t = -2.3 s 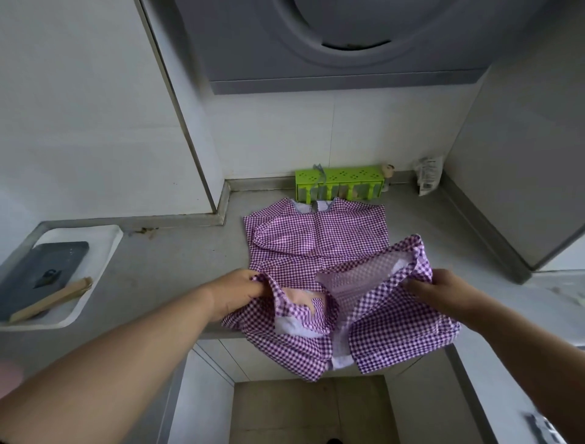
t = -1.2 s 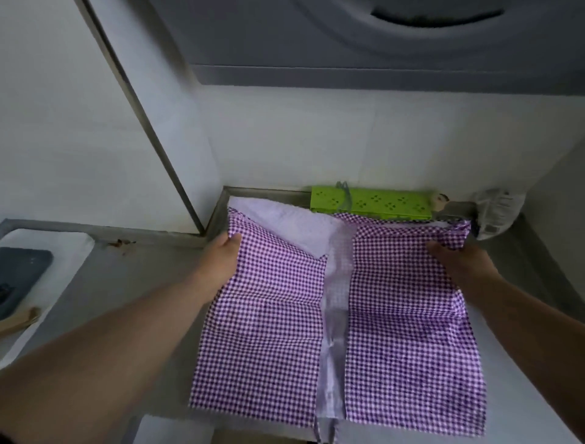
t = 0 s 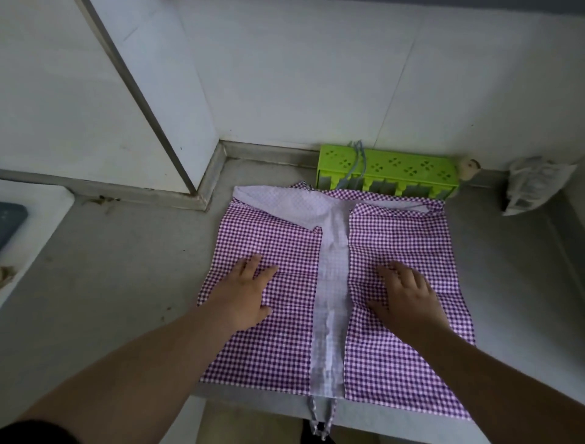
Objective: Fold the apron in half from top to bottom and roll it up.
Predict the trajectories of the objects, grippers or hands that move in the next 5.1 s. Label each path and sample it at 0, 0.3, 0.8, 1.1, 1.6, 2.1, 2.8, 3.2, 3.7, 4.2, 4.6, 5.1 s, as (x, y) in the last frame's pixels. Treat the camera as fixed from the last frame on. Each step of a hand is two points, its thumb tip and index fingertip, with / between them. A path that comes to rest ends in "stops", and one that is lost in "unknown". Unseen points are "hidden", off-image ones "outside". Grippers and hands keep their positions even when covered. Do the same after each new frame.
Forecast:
purple gingham apron: (334, 295) (332, 296) (332, 306) (336, 301) (334, 298) (336, 297) (335, 302) (330, 315) (308, 360) (297, 383) (311, 341) (322, 307)
left hand: (274, 304)/(274, 261) (281, 297)/(274, 263) (303, 313)/(299, 262) (307, 318)/(298, 264) (306, 318)/(299, 264) (303, 317)/(297, 263) (269, 386)/(281, 327) (234, 379)/(275, 346) (203, 421)/(213, 420) (186, 364)/(195, 358) (225, 270)/(219, 280) (256, 238)/(247, 236)
right hand: (370, 302)/(383, 269) (372, 327)/(388, 289) (376, 331)/(387, 311) (312, 297)/(298, 274) (327, 238)/(334, 210) (318, 311)/(315, 287) (349, 372)/(359, 341) (351, 430)/(359, 372) outside/(358, 442) (390, 421)/(397, 412) (388, 309)/(394, 300) (382, 269)/(380, 262)

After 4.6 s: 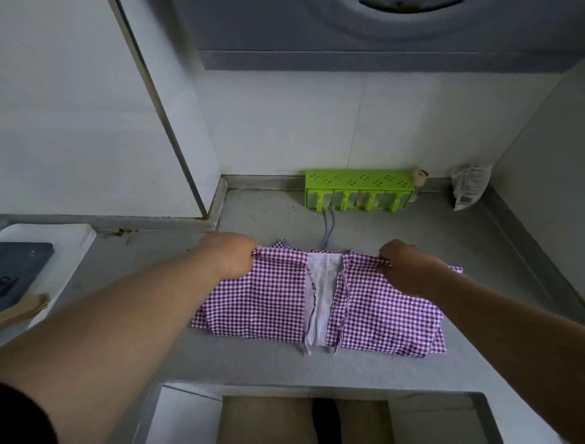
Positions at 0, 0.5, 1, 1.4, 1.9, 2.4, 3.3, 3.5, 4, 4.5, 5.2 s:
purple gingham apron: (323, 300) (326, 290) (326, 289) (325, 292) (324, 292) (324, 290) (323, 285) (325, 286) (322, 289) (294, 284) (337, 289)
left hand: (251, 256)/(246, 265) (265, 242)/(256, 243) (299, 257)/(302, 241) (312, 280)/(311, 258) (318, 296)/(311, 254) (320, 297)/(305, 255) (302, 276)/(289, 247) (256, 276)/(230, 261) (241, 296)/(231, 294) (213, 265)/(205, 248) (356, 315)/(359, 303)
right hand: (375, 267)/(379, 263) (367, 254)/(365, 251) (361, 249)/(363, 253) (361, 255)/(361, 253) (331, 264)/(317, 252) (326, 236)/(325, 241) (323, 273)/(318, 253) (313, 280)/(305, 259) (303, 295)/(296, 269) (331, 300)/(335, 279) (387, 284)/(381, 295)

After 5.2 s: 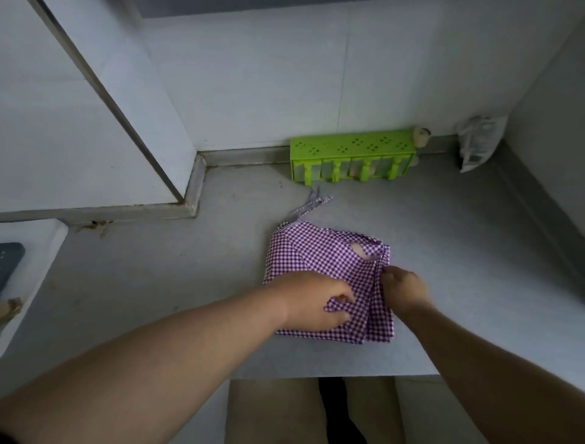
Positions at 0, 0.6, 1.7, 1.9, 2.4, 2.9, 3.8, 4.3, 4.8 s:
purple gingham apron: (329, 279) (338, 288) (333, 283) (333, 284) (334, 287) (336, 283) (331, 282) (329, 273) (338, 272)
left hand: (348, 313)/(353, 296) (316, 318)/(313, 260) (320, 316)/(306, 254) (320, 315)/(306, 254) (287, 339)/(290, 274) (270, 323)/(295, 288) (285, 283)/(285, 283) (288, 258)/(273, 243) (313, 259)/(311, 240)
right hand: (387, 269)/(381, 281) (386, 286)/(400, 265) (327, 268)/(328, 236) (320, 303)/(325, 270) (358, 295)/(368, 258) (337, 343)/(335, 302) (368, 295)/(354, 275) (359, 254)/(364, 253) (360, 251)/(362, 254)

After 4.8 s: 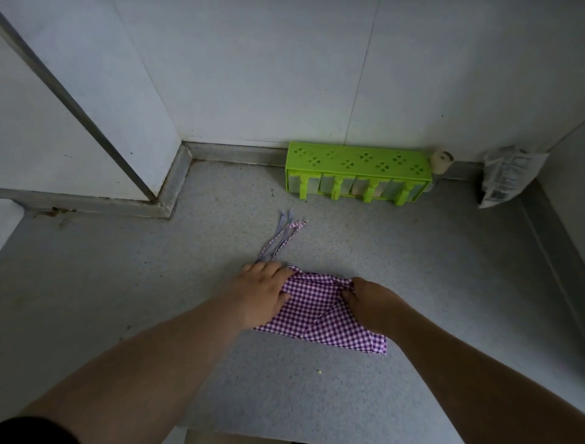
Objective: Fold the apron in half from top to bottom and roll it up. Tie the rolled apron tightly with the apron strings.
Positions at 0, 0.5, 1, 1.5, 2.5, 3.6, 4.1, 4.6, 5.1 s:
purple gingham apron: (317, 308) (314, 305) (315, 304) (309, 304) (313, 306) (317, 306) (321, 298) (315, 302) (341, 313)
left hand: (290, 291)/(292, 264) (285, 293)/(281, 263) (231, 272)/(240, 247) (268, 301)/(282, 277) (262, 307)/(278, 287) (263, 293)/(273, 274) (258, 282)/(260, 287) (275, 291)/(271, 298) (309, 279)/(322, 285)
right hand: (346, 288)/(348, 288) (288, 303)/(297, 269) (285, 303)/(295, 268) (296, 297)/(303, 265) (280, 267)/(278, 259) (282, 325)/(290, 299) (302, 326)/(295, 299) (332, 320)/(324, 311) (379, 268)/(368, 284)

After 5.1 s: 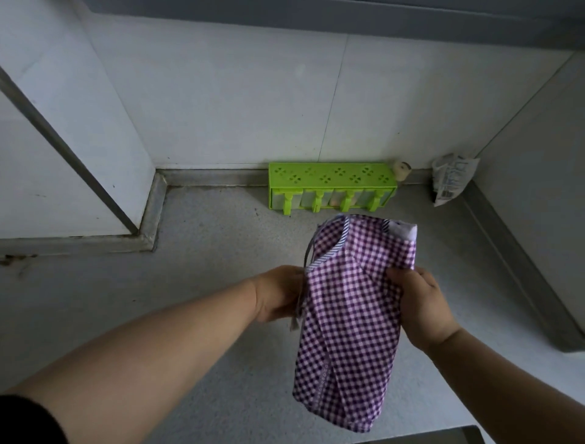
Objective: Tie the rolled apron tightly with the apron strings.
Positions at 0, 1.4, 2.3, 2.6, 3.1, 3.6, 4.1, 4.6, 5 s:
purple gingham apron: (352, 316) (358, 352) (346, 353) (332, 354) (325, 360) (323, 363) (312, 362) stops
left hand: (314, 290)/(325, 293) (299, 293)/(300, 300) (289, 313)/(276, 328) (306, 334)/(299, 334) (313, 332)/(320, 329) (333, 339)/(332, 341) (338, 322)/(326, 313) (339, 328)/(326, 312) (345, 324)/(330, 318)
right hand: (386, 269)/(374, 285) (360, 304)/(346, 301) (356, 299)/(348, 305) (349, 299)/(348, 312) (341, 305)/(344, 319) (340, 317)/(342, 323) (344, 312)/(344, 331) (356, 331)/(352, 330) (366, 330)/(368, 340)

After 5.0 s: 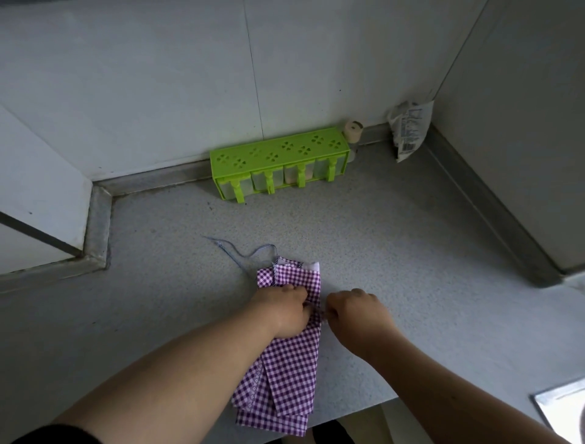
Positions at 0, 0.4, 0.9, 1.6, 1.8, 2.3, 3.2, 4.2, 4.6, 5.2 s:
purple gingham apron: (285, 348) (282, 349) (283, 348) (281, 345) (277, 348) (268, 355) (275, 350) (275, 350) (277, 350) (292, 354)
left hand: (311, 303)/(298, 299) (306, 305)/(310, 310) (314, 305)/(309, 298) (310, 296)/(304, 304) (307, 305)/(298, 309) (306, 305)/(294, 309) (302, 294)/(290, 299) (301, 294)/(287, 303) (296, 288)/(283, 296) (303, 285)/(305, 296)
right hand: (330, 305)/(334, 315) (312, 294)/(320, 303) (309, 294)/(312, 306) (330, 305)/(324, 309) (335, 301)/(332, 303) (305, 288)/(305, 290) (295, 303)/(301, 306) (302, 304)/(308, 317) (309, 318)/(297, 315) (325, 311)/(319, 316)

